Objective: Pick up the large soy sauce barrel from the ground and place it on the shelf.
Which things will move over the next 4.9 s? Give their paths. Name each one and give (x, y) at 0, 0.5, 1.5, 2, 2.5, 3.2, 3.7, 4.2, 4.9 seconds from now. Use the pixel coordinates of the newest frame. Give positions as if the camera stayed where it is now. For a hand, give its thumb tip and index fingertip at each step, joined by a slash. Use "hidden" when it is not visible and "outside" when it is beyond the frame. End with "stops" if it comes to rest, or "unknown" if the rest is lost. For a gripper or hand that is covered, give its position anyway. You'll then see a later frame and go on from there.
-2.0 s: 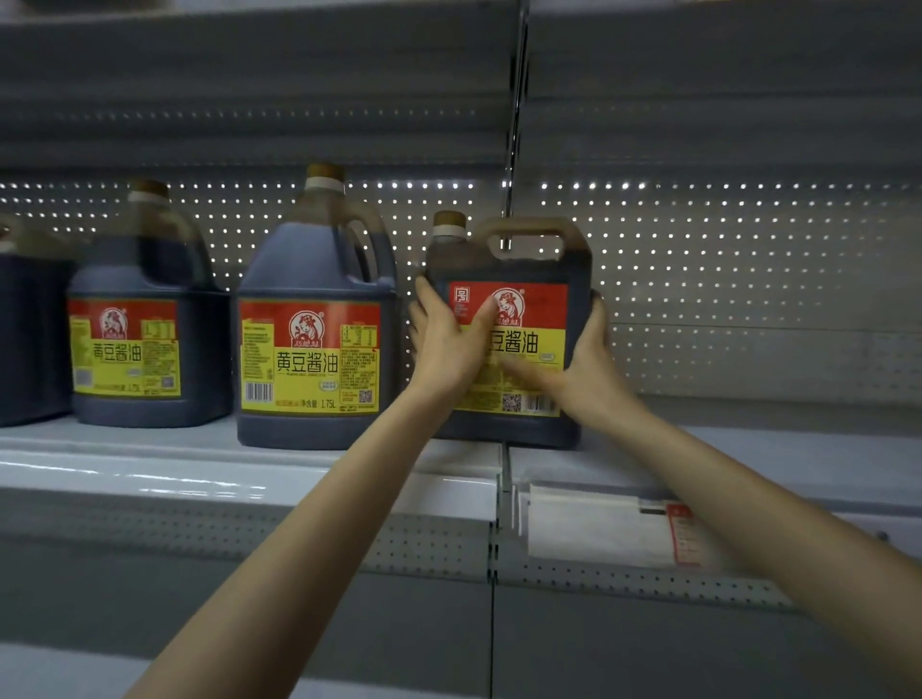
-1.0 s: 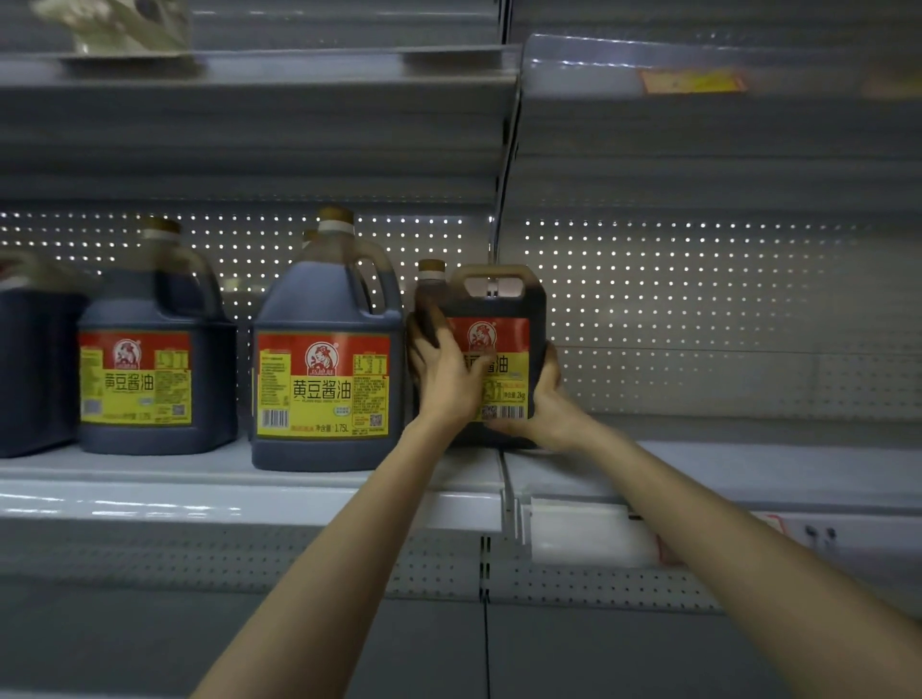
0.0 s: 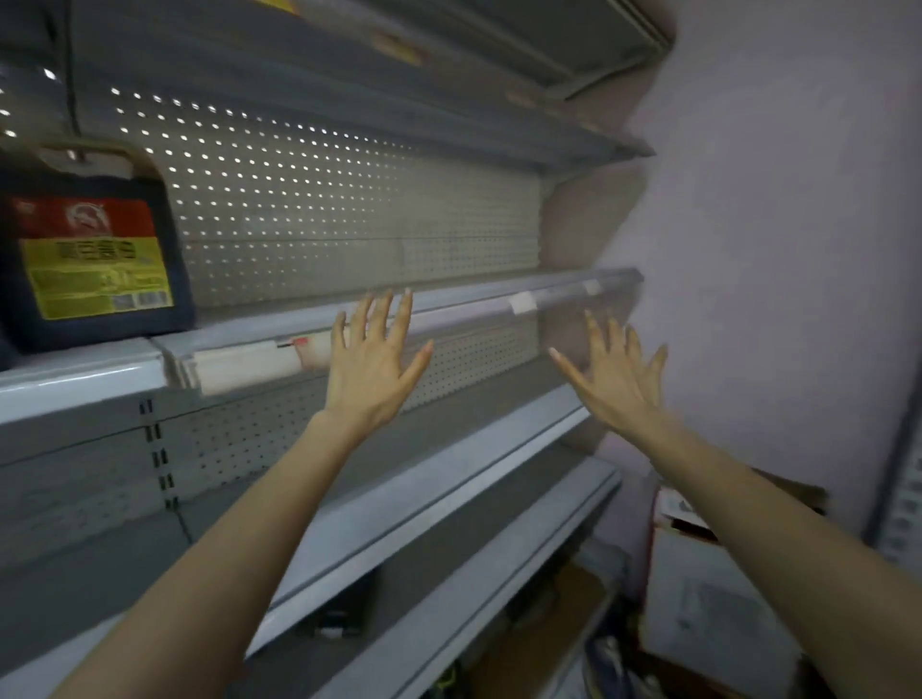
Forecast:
tapered soy sauce jug with side handle: hidden (609, 678) (609, 678) (609, 678) (609, 678) (594, 680) outside (621, 659) (655, 511)
left hand: (432, 343)/(406, 293) (587, 478)/(566, 437) (576, 535)/(576, 509) (576, 589)/(568, 573) (573, 635)/(563, 626) (552, 668)/(540, 648) outside/(563, 670) (596, 672)/(601, 632) (648, 513)/(633, 488)
right hand: (556, 353)/(591, 309) (733, 496)/(768, 461) (645, 571)/(686, 570) (630, 651)/(665, 656) (589, 671)/(622, 675) (591, 675)/(600, 672) outside (613, 613)/(623, 619) (678, 461)/(684, 464)

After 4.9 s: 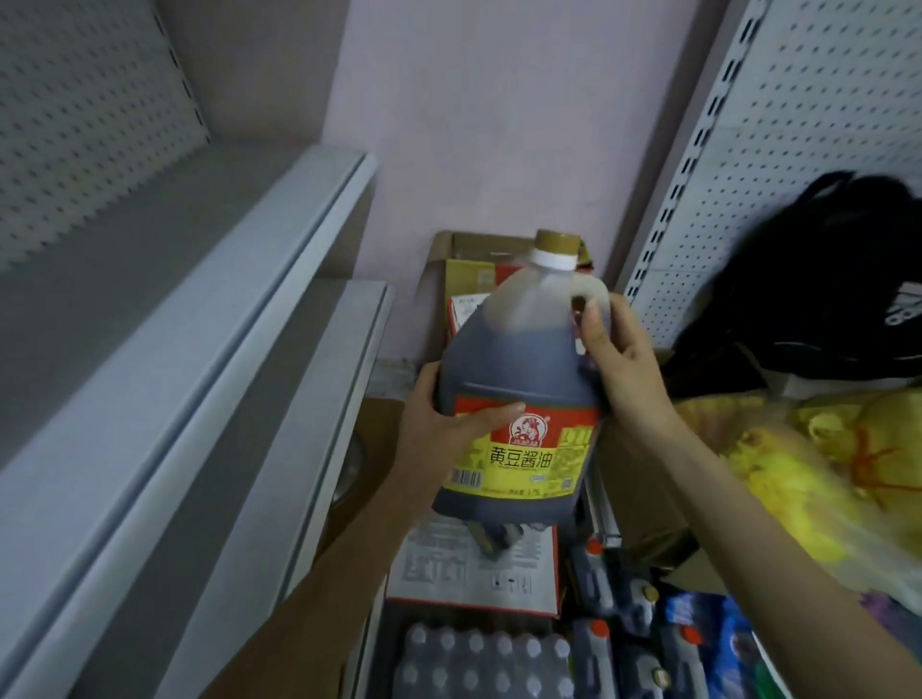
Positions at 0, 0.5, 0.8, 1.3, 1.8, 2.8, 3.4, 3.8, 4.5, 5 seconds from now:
tapered soy sauce jug with side handle: (519, 392) (575, 197) outside hidden hidden hidden hidden hidden hidden hidden
left hand: (535, 425)/(478, 368) (583, 223)/(502, 158) unknown
right hand: (574, 311)/(561, 302) (697, 183)/(607, 200) unknown

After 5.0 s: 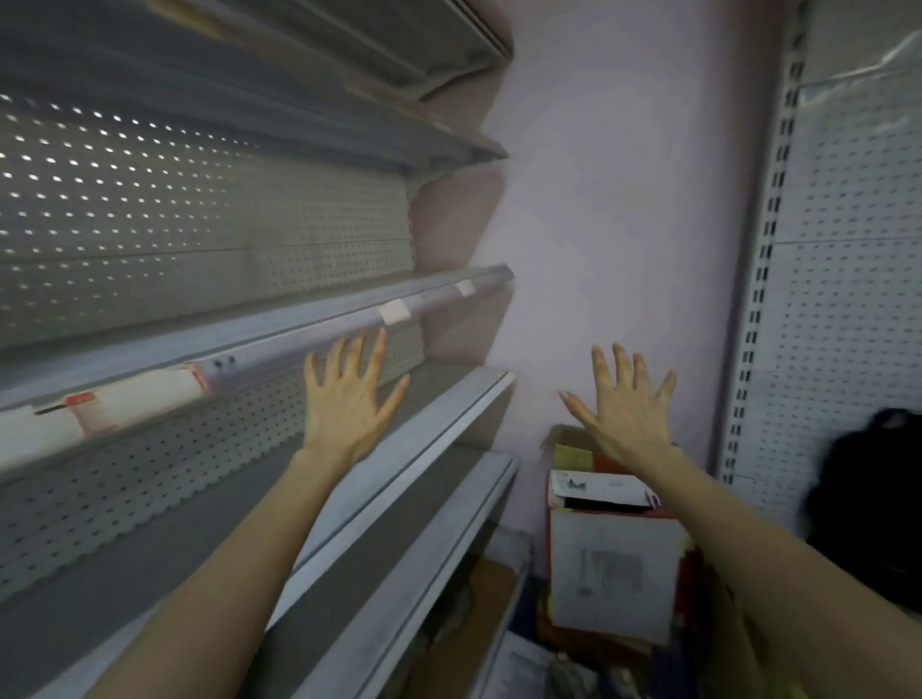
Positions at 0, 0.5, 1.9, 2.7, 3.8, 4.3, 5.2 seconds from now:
rectangular soy sauce jug with top handle: (571, 677) (571, 677) (571, 677) (571, 677) outside (524, 692) (526, 638)
left hand: (404, 377)/(375, 334) (479, 426)/(457, 401) (511, 586)/(505, 564) (506, 659)/(501, 639) (496, 694)/(489, 666) outside/(496, 681) (512, 630)/(507, 633)
right hand: (564, 390)/(597, 343) (636, 443)/(674, 402) (578, 652)/(612, 645) (552, 688)/(586, 688) outside (515, 665)/(523, 667) (548, 615)/(539, 641)

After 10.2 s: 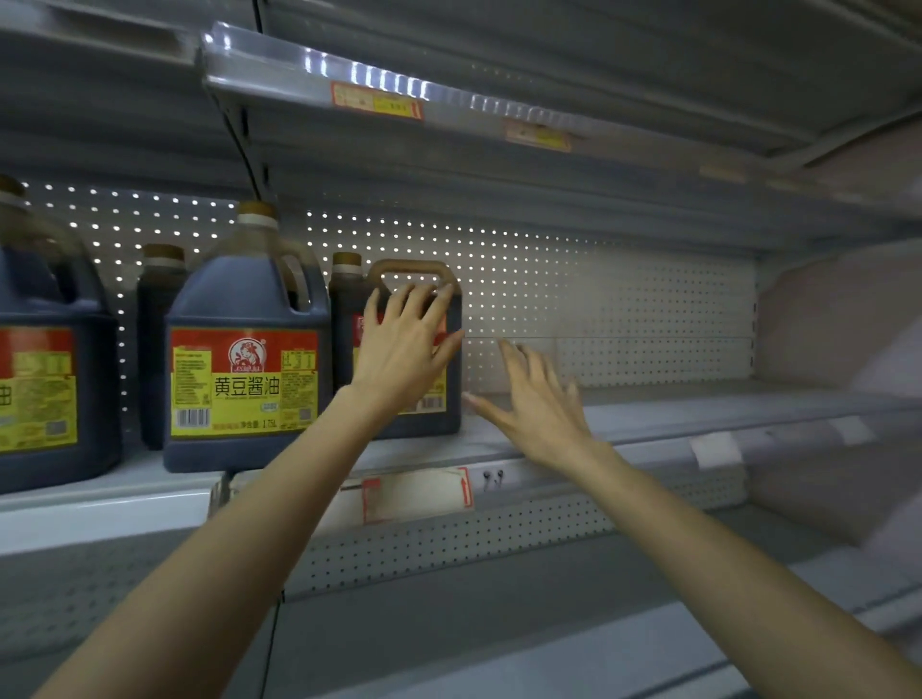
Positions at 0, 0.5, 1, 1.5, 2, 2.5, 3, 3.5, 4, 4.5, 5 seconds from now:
left hand: (459, 326)/(444, 275) (661, 405)/(631, 341) (850, 542)/(795, 464) outside outside outside outside outside outside outside outside
right hand: (462, 390)/(503, 331) (798, 470)/(824, 393) outside outside outside outside outside outside outside outside outside

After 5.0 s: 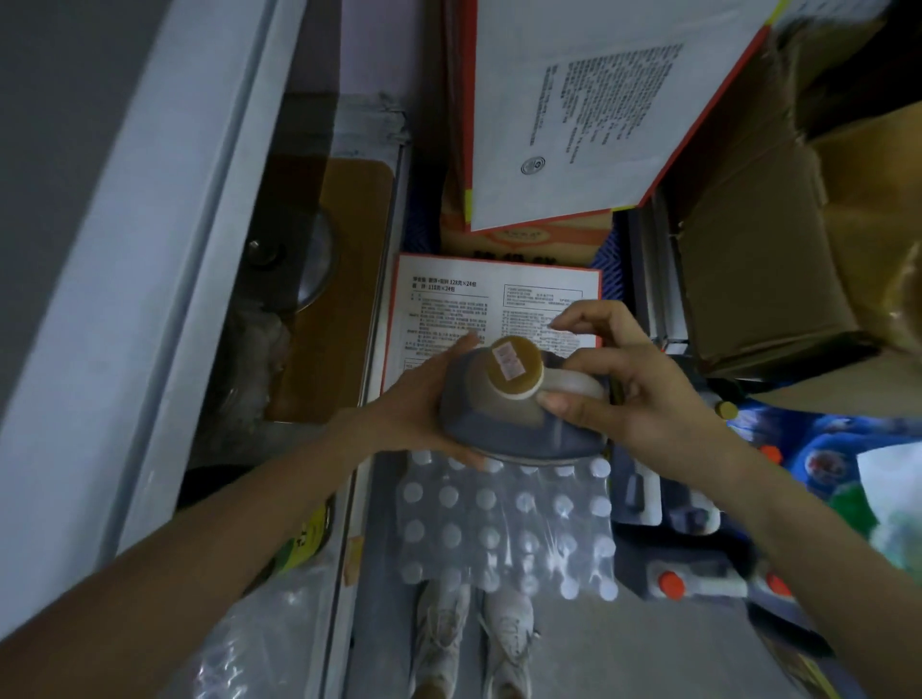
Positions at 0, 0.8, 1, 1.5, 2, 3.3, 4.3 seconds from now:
tapered soy sauce jug with side handle: (521, 404) (577, 377) (556, 337) outside hidden hidden hidden
left hand: (484, 458)/(480, 352) (519, 431)/(505, 380) (515, 378)/(499, 348) unknown
right hand: (551, 386)/(553, 408) (671, 136)/(606, 198) (767, 189)/(597, 252) unknown

